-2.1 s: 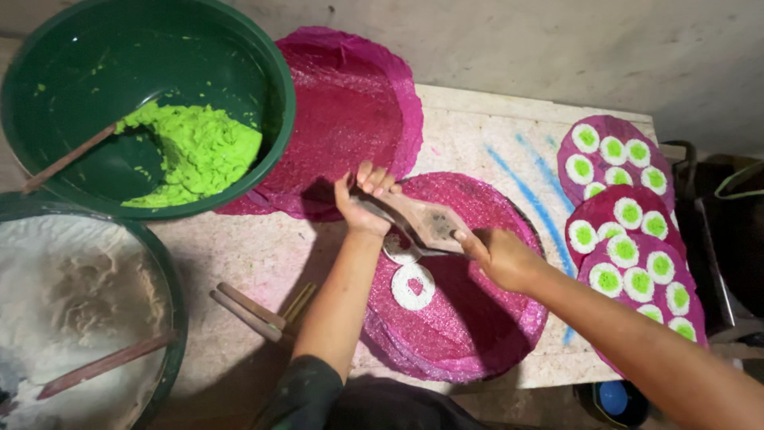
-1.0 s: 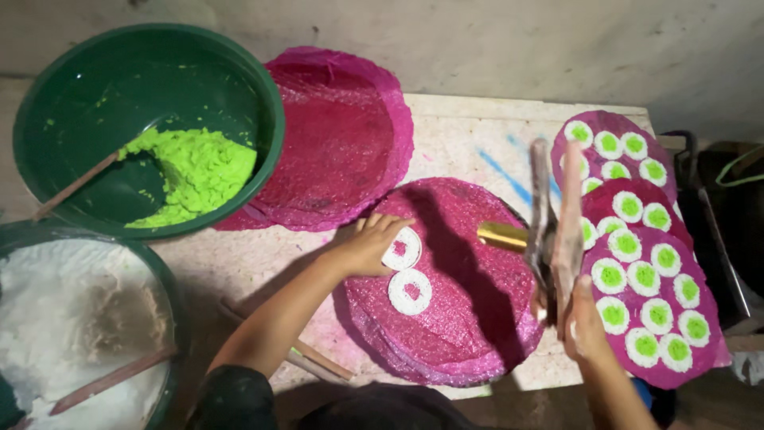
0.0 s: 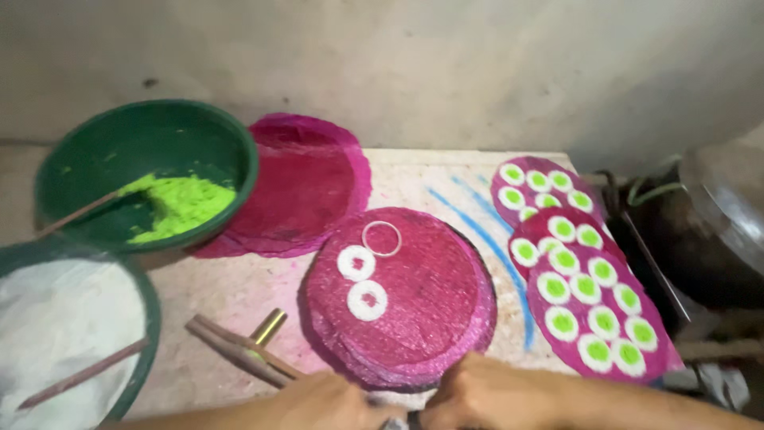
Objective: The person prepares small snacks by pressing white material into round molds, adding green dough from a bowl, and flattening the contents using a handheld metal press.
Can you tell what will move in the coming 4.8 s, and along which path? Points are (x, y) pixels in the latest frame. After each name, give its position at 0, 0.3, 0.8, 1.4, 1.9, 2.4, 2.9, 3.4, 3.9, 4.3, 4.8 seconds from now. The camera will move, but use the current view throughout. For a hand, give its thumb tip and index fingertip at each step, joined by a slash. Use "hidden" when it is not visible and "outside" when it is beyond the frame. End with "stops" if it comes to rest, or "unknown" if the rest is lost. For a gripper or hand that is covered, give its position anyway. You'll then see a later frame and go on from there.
handheld dough press with brass nozzle and pink plunger: (398, 423) outside outside outside outside outside outside outside outside outside outside
wooden spatula coated in white dough: (84, 374) (84, 374) (76, 371) (68, 368) (105, 409) (60, 339) (20, 347) outside (35, 335) (50, 328) (96, 375)
left hand: (376, 425)/(395, 423) (271, 415)/(281, 407) outside/(43, 414) outside outside outside outside outside outside outside outside
right hand: outside/(456, 420) outside/(405, 416) (9, 281)/outside (95, 358)/(87, 355) (149, 377)/(91, 401) (79, 335)/(64, 330) (19, 375)/outside outside (41, 342)/(29, 339) (46, 342)/(28, 336) (91, 363)/(80, 343)

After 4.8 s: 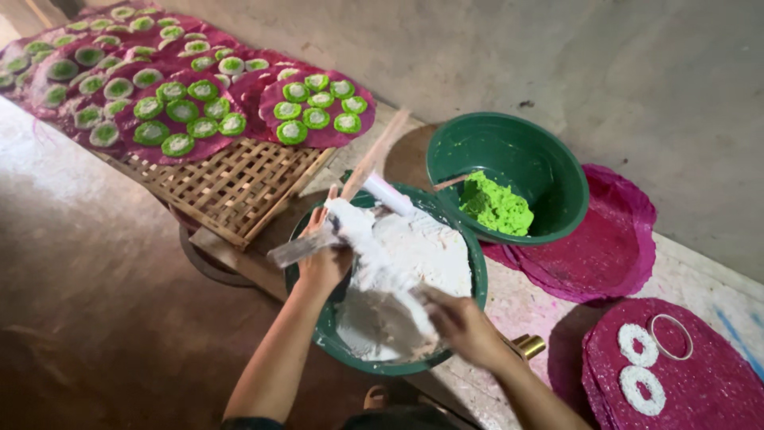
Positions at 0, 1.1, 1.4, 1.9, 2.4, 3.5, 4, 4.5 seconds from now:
handheld dough press with brass nozzle and pink plunger: (344, 221) (353, 253) (372, 259) (367, 251) (346, 218) (378, 230) (552, 381) outside
wooden spatula coated in white dough: (430, 317) (468, 277) (449, 275) (455, 275) (418, 299) (429, 324) stops
left hand: (362, 232)/(338, 193) (369, 272)/(361, 245) (387, 265)/(390, 239) (374, 257)/(375, 224) (364, 228)/(351, 203) (374, 273)/(380, 248) (517, 392)/(528, 363) outside
right hand: (433, 306)/(424, 284) (471, 293)/(455, 276) (416, 285)/(408, 273) (430, 281)/(420, 268) (414, 301)/(405, 283) (427, 294)/(422, 260) outside/(686, 394) outside

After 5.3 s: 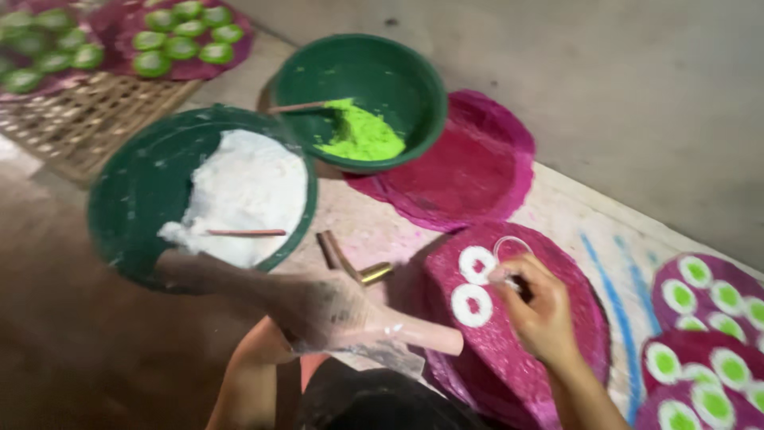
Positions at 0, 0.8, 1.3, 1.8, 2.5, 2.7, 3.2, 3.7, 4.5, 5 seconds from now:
handheld dough press with brass nozzle and pink plunger: (328, 313) (149, 252) (224, 242) (480, 271) outside (621, 409) (603, 403) outside (509, 332) (524, 298)
thin white ring mold: (514, 253) (514, 253) (514, 253) (514, 253) (514, 253) (514, 253) (469, 305) (469, 309) (469, 295) (469, 295)
round tray lined with pink mesh: (516, 328) (516, 328) (516, 328) (516, 328) (495, 338) (498, 336) (512, 308) stops
left hand: (325, 337)/(333, 307) (197, 248)/(192, 219) (210, 266)/(217, 240) (421, 259)/(425, 249) (432, 267)/(434, 265) (424, 322)/(413, 302) (471, 329)/(491, 306) (479, 323)/(485, 314) (476, 226)/(514, 236) (467, 222)/(485, 212)
right hand: (494, 280)/(490, 279) (258, 177)/(238, 150) (261, 169)/(260, 159) (478, 365)/(482, 308) outside outside/(572, 419) outside/(565, 410) outside (547, 409)/(501, 397) (577, 336)/(545, 361)

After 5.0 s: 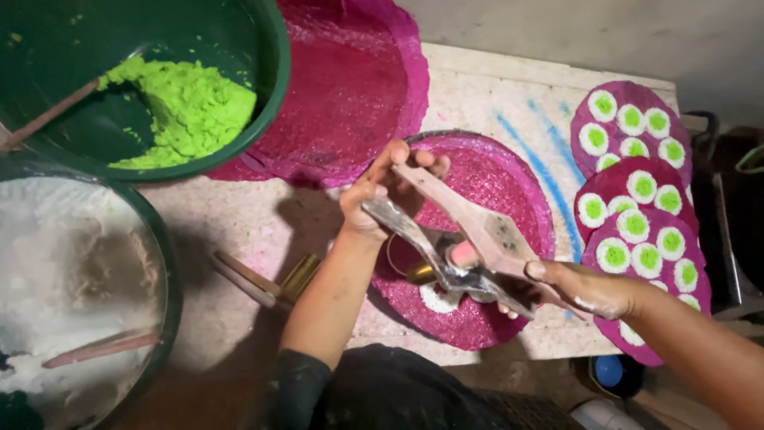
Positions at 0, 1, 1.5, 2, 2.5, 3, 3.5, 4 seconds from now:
handheld dough press with brass nozzle and pink plunger: (472, 248) (445, 224) (428, 239) (546, 227) (537, 229) (450, 197) (426, 183) (411, 176)
thin white ring mold: (408, 253) (408, 253) (409, 251) (410, 249) (412, 196) (403, 202) stops
left hand: (377, 195)/(393, 169) (363, 158)/(372, 160) (339, 165)/(359, 169) (403, 283)/(420, 213) (413, 221)/(413, 159) (347, 122)/(380, 124) (345, 130)/(357, 130) (326, 113)/(341, 119)
right hand: (535, 266)/(504, 278) (485, 234)/(503, 278) (472, 248)/(473, 287) (603, 260)/(541, 253) (594, 266)/(532, 253) (489, 199)/(474, 238) (461, 181)/(478, 227) (442, 184)/(447, 211)

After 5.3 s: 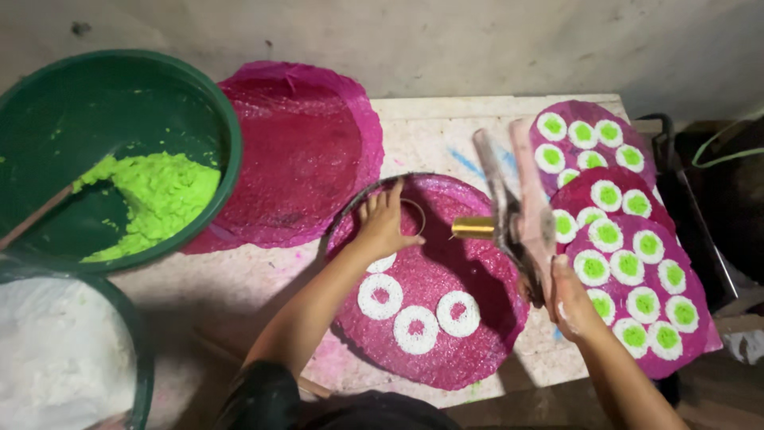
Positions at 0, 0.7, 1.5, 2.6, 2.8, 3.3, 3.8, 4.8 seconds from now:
handheld dough press with brass nozzle and pink plunger: (525, 227) (405, 204) (411, 205) (568, 254) (573, 260) (572, 271) (587, 285) outside
thin white ring mold: (405, 220) (403, 223) (403, 223) (375, 235) (378, 231) (382, 224) (417, 216) (413, 258)
left hand: (426, 239)/(397, 179) (317, 151)/(340, 165) (334, 155)/(348, 169) (386, 224)/(385, 224) (393, 220)/(398, 222) (394, 233)/(395, 199) (430, 235)/(402, 181) outside
right hand: (563, 257)/(520, 272) (433, 204)/(447, 231) (439, 209)/(445, 225) (592, 296)/(543, 302) (594, 301)/(544, 306) (593, 311)/(546, 309) (605, 326)/(556, 320) outside

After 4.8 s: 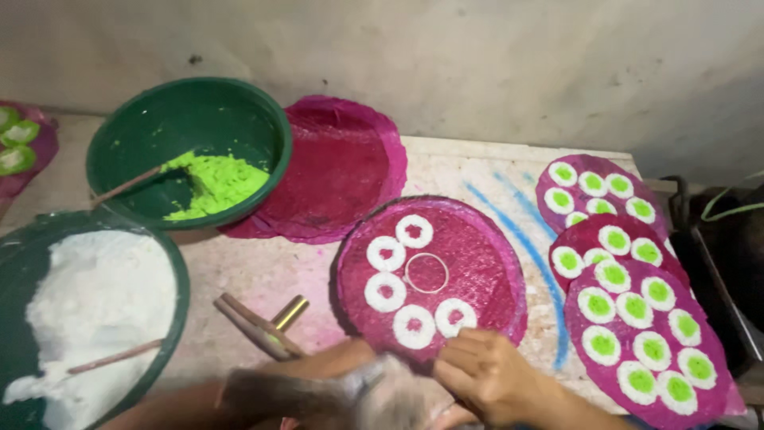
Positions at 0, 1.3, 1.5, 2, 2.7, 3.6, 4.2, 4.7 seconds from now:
handheld dough press with brass nozzle and pink plunger: (388, 392) outside outside (6, 338) outside outside outside outside
wooden spatula coated in white dough: (116, 356) (84, 336) (90, 299) (46, 294) (65, 289) (60, 288) (39, 265) (56, 261)
left hand: (401, 415)/(414, 394) outside outside (33, 346)/(14, 314) outside outside (10, 340)/outside outside
right hand: (432, 422)/(439, 367) (119, 334)/(118, 329) (115, 288)/(123, 288) (46, 335)/(11, 329) (99, 299)/(82, 293) (82, 292)/(80, 282) (66, 278)/(52, 276) (56, 278)/(44, 268)

